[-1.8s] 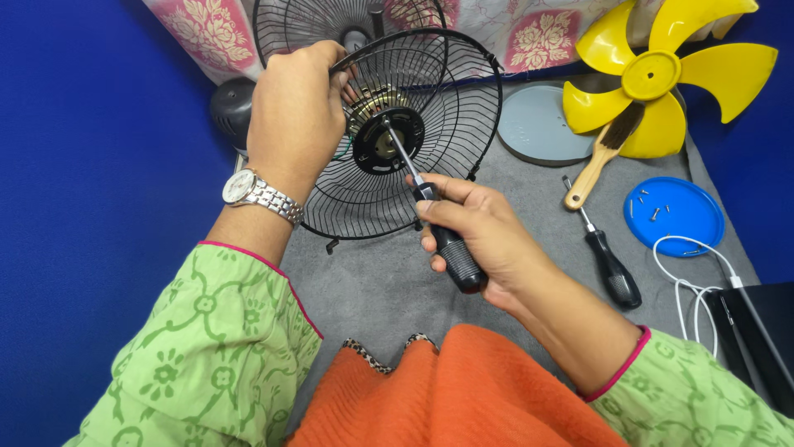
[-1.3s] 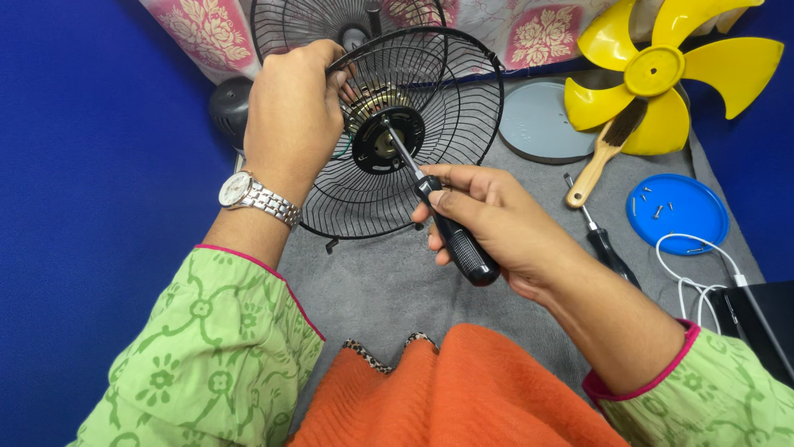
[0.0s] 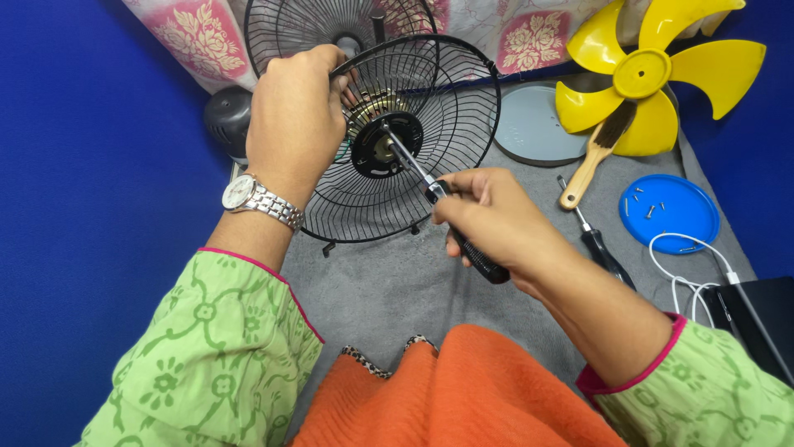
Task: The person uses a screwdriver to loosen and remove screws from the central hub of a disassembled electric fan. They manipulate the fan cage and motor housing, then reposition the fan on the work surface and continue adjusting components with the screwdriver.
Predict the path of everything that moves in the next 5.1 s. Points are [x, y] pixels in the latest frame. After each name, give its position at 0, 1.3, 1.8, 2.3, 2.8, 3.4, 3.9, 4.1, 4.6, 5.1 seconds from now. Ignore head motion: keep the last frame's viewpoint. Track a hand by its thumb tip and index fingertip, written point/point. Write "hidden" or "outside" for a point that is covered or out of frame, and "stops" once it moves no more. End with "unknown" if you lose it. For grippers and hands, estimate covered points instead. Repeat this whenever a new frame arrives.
black wire fan cage with motor: [385, 140] [383, 153] [379, 144] [375, 140] [376, 137] [369, 150] [369, 150] [368, 149] [373, 151] [379, 147]
large black-handled screwdriver: [444, 201] [438, 216] [432, 211] [431, 201] [433, 200] [430, 207] [427, 210] [426, 210] [433, 204] [438, 202]
left hand: [340, 73]/[346, 63] [339, 92]/[344, 83] [332, 86]/[337, 73] [325, 82]/[327, 70] [327, 81]/[328, 66] [319, 88]/[321, 85] [320, 86]/[323, 85] [320, 86]/[322, 81] [328, 86]/[332, 84] [335, 82]/[338, 72]
right hand: [440, 206]/[432, 206] [439, 210]/[422, 203] [439, 200]/[413, 195] [438, 185]/[404, 178] [430, 189]/[410, 184] [436, 191]/[397, 202] [409, 209]/[410, 217] [409, 207]/[409, 216] [426, 198]/[411, 194] [443, 213]/[430, 198]

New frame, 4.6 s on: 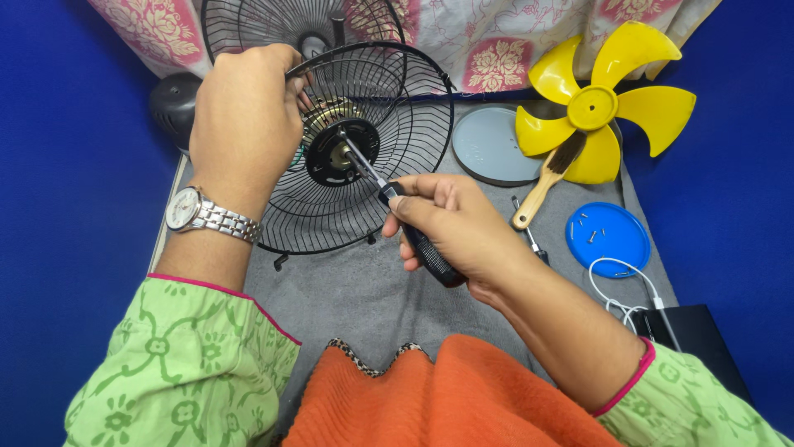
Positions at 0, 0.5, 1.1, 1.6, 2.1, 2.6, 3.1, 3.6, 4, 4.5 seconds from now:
large black-handled screwdriver: [399, 206] [404, 205] [406, 210] [409, 220] [416, 206] [428, 193] [409, 215] [416, 211] [411, 219] [422, 215]
left hand: [297, 76]/[302, 74] [306, 73]/[310, 63] [309, 121]/[310, 95] [310, 119]/[320, 97] [308, 122]/[315, 102] [308, 120]/[310, 101] [310, 119]/[314, 99] [315, 118]/[314, 98] stops
right hand: [393, 200]/[378, 194] [408, 216]/[396, 200] [408, 230]/[405, 194] [406, 220]/[391, 223] [423, 231]/[428, 207] [442, 216]/[436, 185] [409, 214]/[386, 203] [419, 231]/[416, 197] [408, 217]/[386, 209] [429, 237]/[430, 211]

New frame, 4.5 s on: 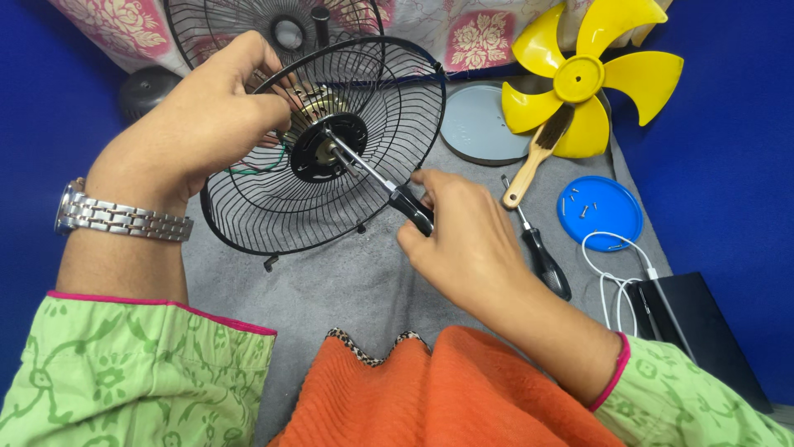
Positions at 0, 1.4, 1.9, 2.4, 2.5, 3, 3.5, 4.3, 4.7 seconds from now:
large black-handled screwdriver: [406, 202] [405, 201] [420, 192] [408, 200] [414, 196] [409, 214] [401, 209] [407, 210] [399, 209]
right hand: [414, 225]/[414, 198] [412, 217]/[433, 228] [426, 217]/[440, 187] [404, 215]/[406, 193] [418, 223]/[419, 189] [412, 222]/[398, 240] [400, 225]/[404, 233] [411, 228]/[408, 211] [396, 228]/[393, 231]

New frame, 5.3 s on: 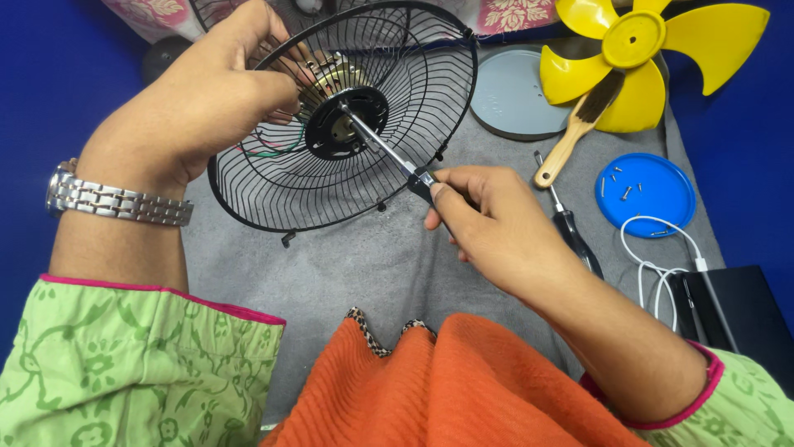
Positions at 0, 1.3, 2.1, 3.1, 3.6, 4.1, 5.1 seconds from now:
black wire fan cage with motor: [345, 119] [347, 112] [343, 117] [353, 116] stops
large black-handled screwdriver: [424, 186] [428, 193] [418, 178] [430, 186] [443, 194] [439, 201] [438, 189]
left hand: [294, 93]/[297, 67] [293, 82]/[313, 54] [291, 83]/[295, 60] [314, 73]/[308, 60] [314, 86]/[321, 61] [318, 86]/[324, 61] [310, 88]/[312, 65]
right hand: [422, 200]/[415, 191] [441, 223]/[424, 181] [434, 212]/[422, 148] [433, 210]/[413, 163] [449, 217]/[442, 170] [439, 223]/[448, 207] [436, 213]/[446, 177]

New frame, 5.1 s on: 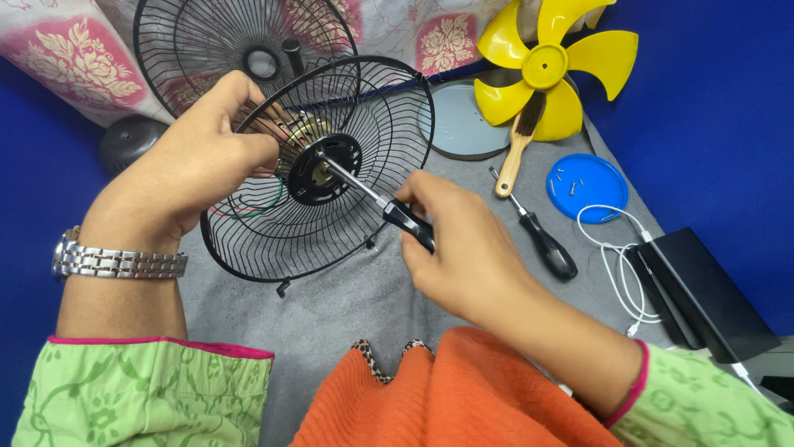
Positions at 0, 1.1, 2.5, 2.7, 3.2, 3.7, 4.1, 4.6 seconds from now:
black wire fan cage with motor: [323, 166] [323, 167] [315, 168] [317, 168] [315, 194] [316, 206] [304, 191] [297, 197]
large black-handled screwdriver: [399, 216] [398, 219] [404, 205] [407, 195] [399, 232] [383, 249] [406, 230] [407, 218]
gray towel: [375, 286] [375, 286] [375, 286] [375, 286] [375, 286] [375, 286] [375, 286] [345, 297]
left hand: [275, 147]/[275, 128] [273, 155]/[276, 128] [274, 137]/[270, 125] [267, 146]/[270, 131] [231, 184]/[243, 157] [235, 171]/[252, 179] [210, 279]/[205, 264] [283, 258]/[224, 230]
right hand: [401, 238]/[404, 204] [398, 231]/[392, 238] [413, 218]/[403, 192] [429, 206]/[409, 185] [399, 246]/[397, 211] [381, 261]/[381, 229] [405, 238]/[403, 205] [382, 221]/[379, 215]

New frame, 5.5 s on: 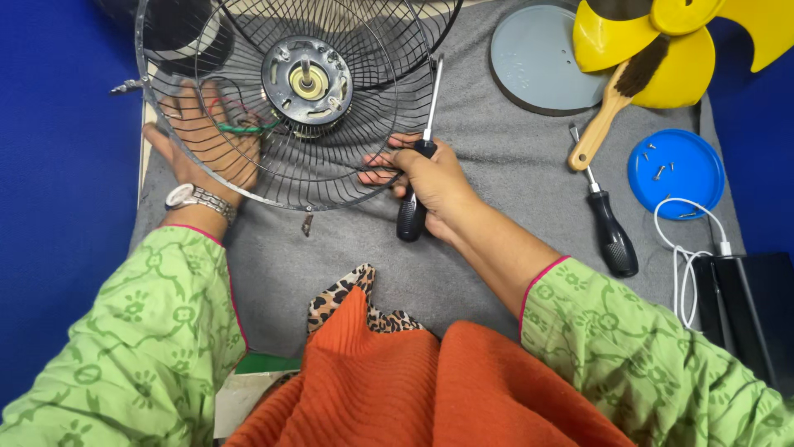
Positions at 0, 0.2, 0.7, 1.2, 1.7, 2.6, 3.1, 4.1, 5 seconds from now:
black wire fan cage with motor: [305, 84] [317, 89] [394, 93] [406, 95] [389, 98] [390, 106] [385, 120] [376, 121] [361, 117]
large black-handled screwdriver: [423, 154] [445, 151] [529, 176] [538, 185] [520, 176] [507, 187] [493, 199] [506, 186] [497, 181]
gray towel: [372, 233] [378, 233] [423, 250] [429, 254] [427, 243] [418, 248] [418, 262] stops
left hand: [259, 133]/[208, 87] [273, 132]/[247, 80] [334, 154]/[321, 92] [349, 130]/[322, 74] [305, 109]/[283, 61] [277, 111]/[254, 82] [296, 188]/[253, 141] [245, 152]/[243, 149] [340, 104]/[336, 91]
right hand: [393, 153]/[390, 138] [412, 154]/[410, 136] [484, 175]/[482, 153] [495, 182]/[489, 159] [481, 175]/[475, 156] [467, 182]/[467, 165] [465, 185]/[458, 180] [486, 189]/[487, 176] [469, 165]/[483, 161]

